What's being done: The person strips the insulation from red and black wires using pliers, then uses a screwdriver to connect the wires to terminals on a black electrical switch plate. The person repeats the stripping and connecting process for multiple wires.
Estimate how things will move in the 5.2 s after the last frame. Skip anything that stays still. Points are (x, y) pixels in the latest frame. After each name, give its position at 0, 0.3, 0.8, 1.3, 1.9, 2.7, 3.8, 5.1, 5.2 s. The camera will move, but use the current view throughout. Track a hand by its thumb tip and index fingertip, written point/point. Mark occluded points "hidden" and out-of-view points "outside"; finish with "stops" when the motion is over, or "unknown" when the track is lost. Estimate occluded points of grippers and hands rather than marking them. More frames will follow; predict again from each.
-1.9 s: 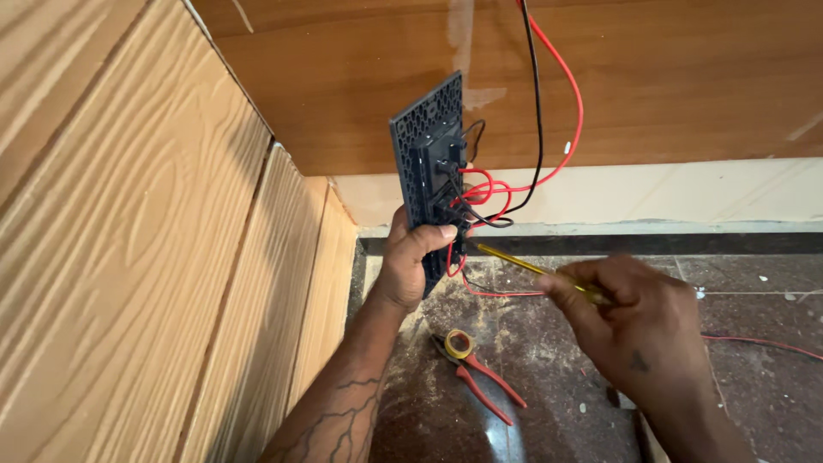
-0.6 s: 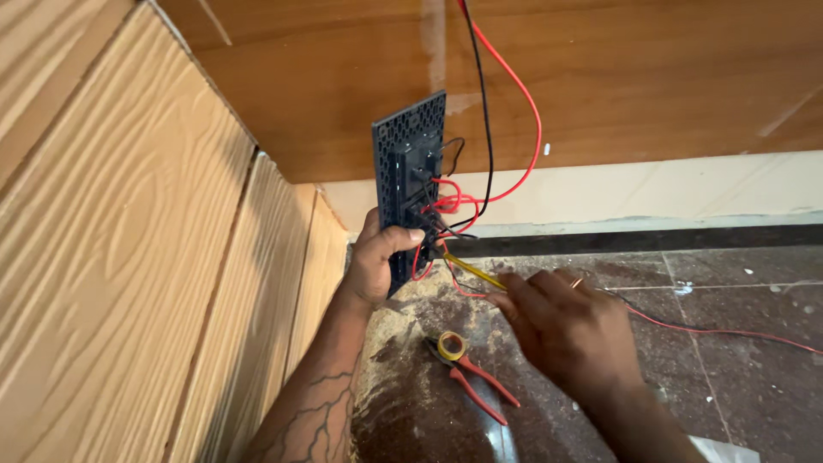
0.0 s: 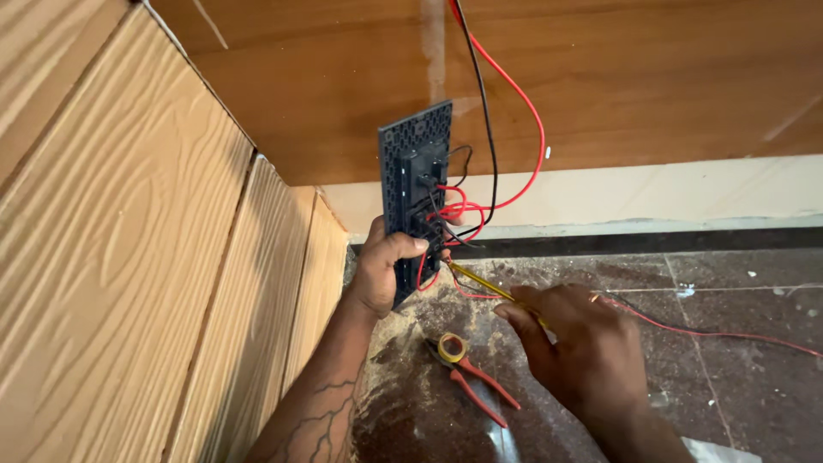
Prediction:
black switch plate: (417, 201) (421, 204) (418, 203) (427, 212) (388, 203) (385, 203) (425, 207) (411, 205) (410, 205)
yellow screwdriver: (502, 295) (495, 301) (500, 298) (492, 313) (498, 303) (495, 307) (499, 302) (518, 292) (520, 294)
left hand: (412, 249)/(440, 217) (413, 253)/(445, 226) (412, 248)/(445, 204) (414, 254)/(448, 224) (385, 243)/(444, 192) (376, 241)/(445, 190) (423, 250)/(448, 230) (418, 244)/(448, 216) (417, 243)/(446, 216)
right hand: (505, 309)/(518, 299) (506, 305)/(511, 312) (503, 305)/(514, 306) (498, 312)/(505, 329) (513, 306)/(518, 338) (500, 306)/(514, 320) (503, 318)/(509, 315) (526, 298)/(532, 300) (524, 297)/(528, 289)

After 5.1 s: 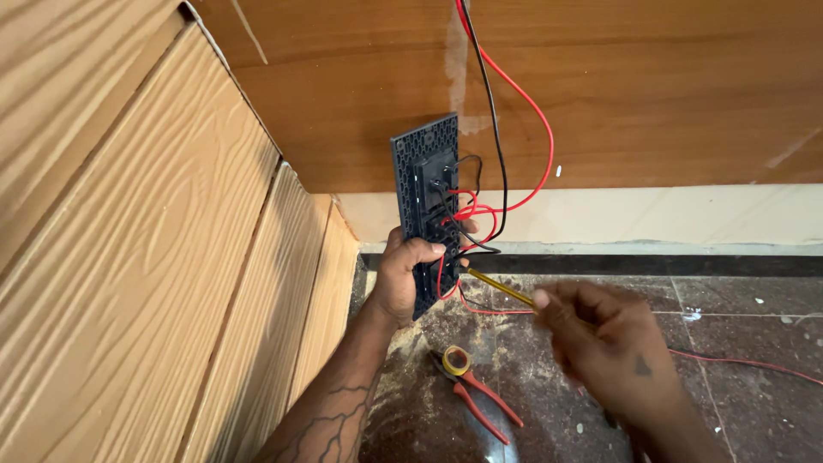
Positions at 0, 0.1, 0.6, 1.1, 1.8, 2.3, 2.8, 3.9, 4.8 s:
black switch plate: (428, 213) (427, 214) (379, 205) (426, 227) (482, 254) (470, 240) (509, 281) (527, 310) (489, 296)
yellow screwdriver: (527, 300) (530, 297) (585, 282) (653, 248) (615, 267) (591, 261) (610, 268) (564, 280) (666, 253)
short black wire: hidden hidden hidden hidden (546, 238) (521, 269) (551, 252) hidden hidden
left hand: (433, 250)/(462, 226) (432, 250)/(461, 226) (353, 223)/(423, 187) (393, 243)/(482, 233) (464, 253)/(528, 246) (478, 260)/(499, 250) (519, 260)/(513, 246) (507, 252)/(532, 261) (466, 280)/(495, 246)
right hand: (535, 305)/(541, 308) (534, 303)/(537, 296) (557, 312)/(585, 306) (546, 292)/(554, 305) (584, 250)/(556, 270) (554, 283)/(541, 312) (569, 269)/(543, 278) (512, 301)/(545, 242) (590, 278)/(604, 268)

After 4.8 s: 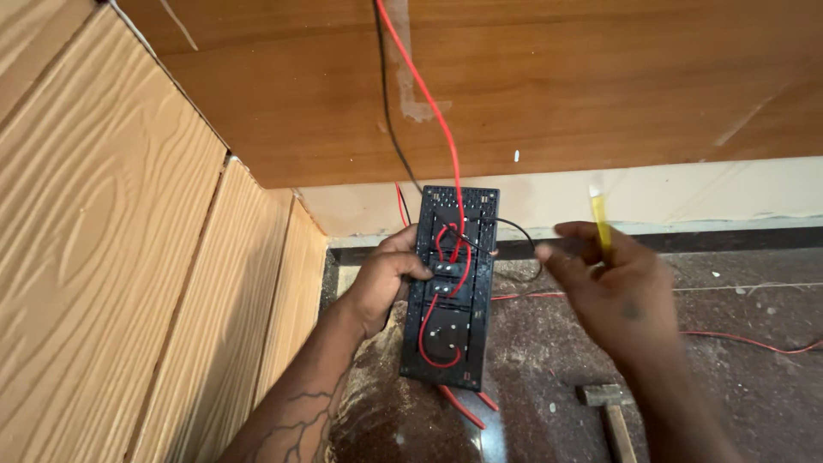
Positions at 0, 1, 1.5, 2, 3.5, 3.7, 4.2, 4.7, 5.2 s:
black switch plate: (450, 287) (406, 223) (398, 231) stops
yellow screwdriver: (603, 235) (493, 269) (502, 357) (492, 373) stops
red-handled pliers: (460, 399) (460, 399) (460, 399) hidden (501, 279) (502, 290) (520, 281) (518, 295) (479, 328)
short black wire: hidden hidden (492, 273) (513, 266) (402, 239) (408, 244) (410, 239) (418, 245) (417, 256)
left hand: (425, 271)/(454, 236) (471, 278)/(482, 256) (484, 295)/(466, 292) (470, 290)/(502, 265) (475, 256)/(482, 247) (467, 271)/(474, 276) (501, 265)/(466, 273) (502, 257)/(484, 273) (496, 250)/(466, 267)
right hand: (547, 262)/(562, 252) (470, 287)/(472, 295) (497, 366)/(494, 345) (426, 375)/(439, 352) (509, 315)/(516, 312) (502, 323)/(520, 332) (520, 314)/(525, 318) (514, 311)/(512, 327) (471, 331)/(467, 346)

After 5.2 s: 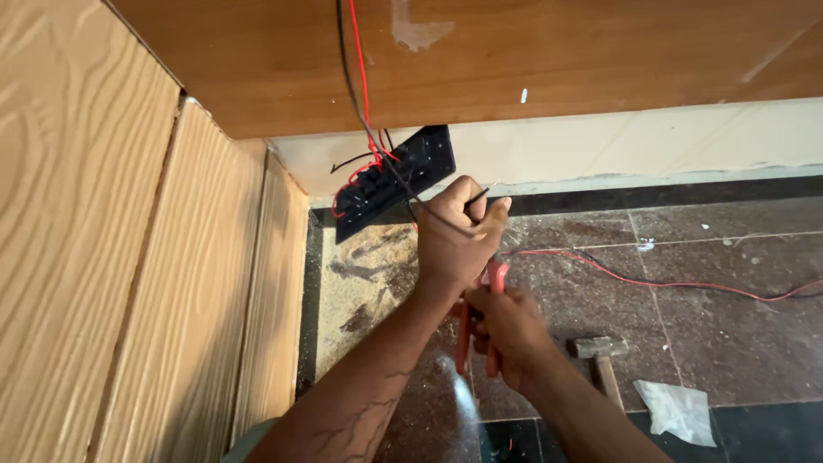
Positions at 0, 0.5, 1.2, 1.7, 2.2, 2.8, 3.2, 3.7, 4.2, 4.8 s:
red-handled pliers: (484, 289) (455, 339) (454, 353) stops
long black wire: (366, 131) (366, 131) (366, 131) (350, 163) (350, 162) (430, 88) (382, 30) (393, 25) (396, 36) (384, 75)
short black wire: (414, 212) (448, 200) (400, 212) hidden hidden hidden hidden hidden (406, 178) (410, 175)
left hand: (503, 203)/(469, 223) (490, 216)/(464, 210) (488, 208)/(477, 208) (493, 229)/(477, 239) (477, 213)/(470, 237) (489, 233)/(489, 229) (495, 190)/(518, 169) (501, 200)/(514, 188) (498, 205)/(509, 197) (501, 199)/(508, 195)
right hand: (471, 292)/(467, 307) (453, 334)/(460, 351) (417, 255)/(429, 239) (446, 269)/(443, 234) (426, 276)/(443, 230) (515, 205)/(523, 206) (515, 222)/(517, 220) (538, 213)/(537, 201) (524, 207)/(525, 199) (519, 211)/(523, 203)

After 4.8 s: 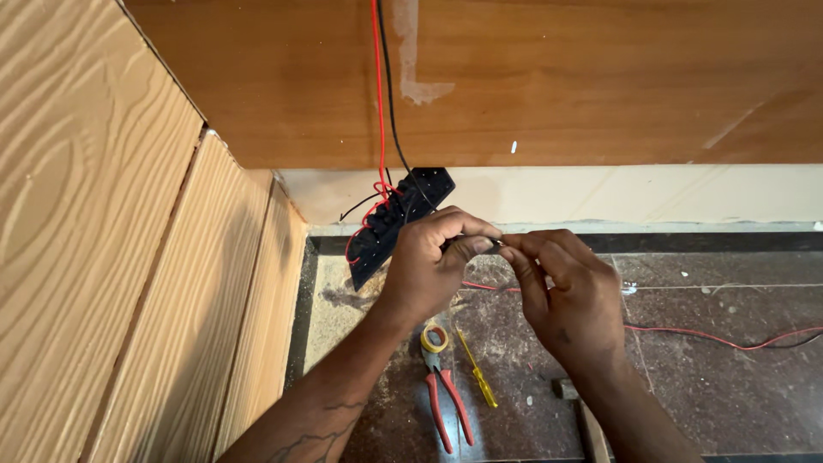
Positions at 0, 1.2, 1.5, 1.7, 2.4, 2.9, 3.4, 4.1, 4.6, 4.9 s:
black switch plate: (395, 223) (395, 223) (395, 223) (395, 223) (395, 223) (395, 223) (395, 223) (413, 234) (425, 234) (439, 234)
long black wire: (392, 129) (389, 140) (397, 145) (392, 143) (377, 144) (394, 150) (365, 149) (425, 166) (404, 81) (404, 81)
short black wire: (409, 213) hidden hidden hidden hidden hidden hidden (467, 241) (405, 182) (405, 182)
short black wire: (360, 202) (360, 202) (360, 202) (360, 202) (360, 202) (360, 202) (360, 202) (410, 223) (444, 237) (464, 260)
left hand: (490, 240)/(496, 236) (457, 246)/(479, 244) (457, 252)/(490, 250) (453, 251)/(488, 256) (445, 251)/(480, 253) (484, 259)/(488, 263) (477, 240)/(482, 237) (379, 223)/(376, 197) (451, 251)/(448, 235) (455, 254)/(455, 257)
right hand: (506, 251)/(509, 244) (509, 258)/(500, 240) (499, 261)/(504, 257) (487, 274)/(484, 271) (488, 267)/(486, 270) (493, 266)/(504, 266) (495, 271)/(508, 242) (568, 250)/(557, 259) (472, 346)/(485, 327) (428, 388)/(454, 390)

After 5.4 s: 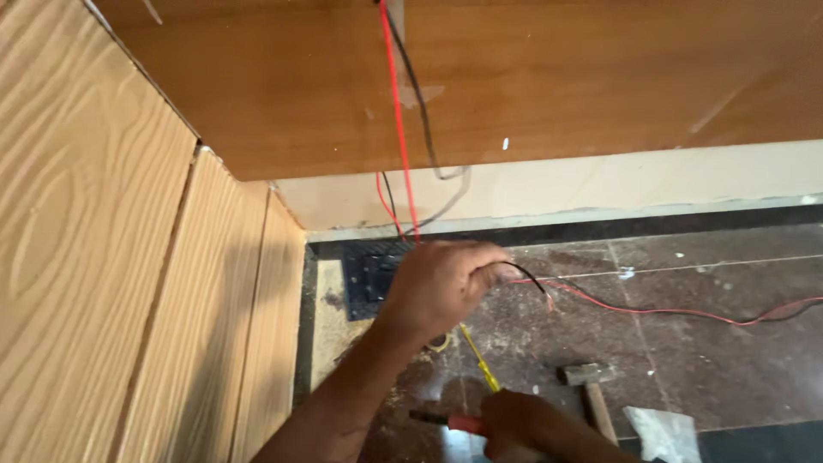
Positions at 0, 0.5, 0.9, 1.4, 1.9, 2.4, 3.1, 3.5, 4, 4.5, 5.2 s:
black switch plate: (405, 280) (376, 260) (383, 246) (378, 231) (380, 234) (393, 235) (387, 242) (391, 255) (391, 251) (392, 250) (430, 246)
yellow screwdriver: (481, 361) (481, 361) (481, 361) (492, 334) (494, 256) (549, 269) (578, 268) (569, 273) (582, 281) (613, 246) (616, 272)
red-handled pliers: (465, 424) (498, 356) (435, 394) (436, 405) stops
short black wire: (518, 268) (483, 252) (456, 240) (448, 230) (453, 227) (469, 233) (472, 239) (481, 251) (471, 245) (501, 238) (505, 254)
left hand: (500, 270)/(509, 264) (472, 244)/(482, 234) (483, 239)/(476, 241) (467, 230)/(461, 233) (478, 229)/(477, 239) (490, 232)/(491, 239) (495, 240)/(492, 246) (511, 252)/(504, 261) (503, 247)/(502, 255) (503, 257)/(489, 292) (452, 254)/(448, 255)
right hand: (492, 439)/(490, 435) (519, 405)/(518, 394) (434, 399)/(445, 395) (484, 336)/(498, 327) (484, 248)/(480, 216) (495, 276)/(496, 262) (526, 277)/(520, 269) (533, 261)/(536, 252) (515, 276)/(514, 272) (556, 251)/(545, 253) (561, 263)/(555, 276)

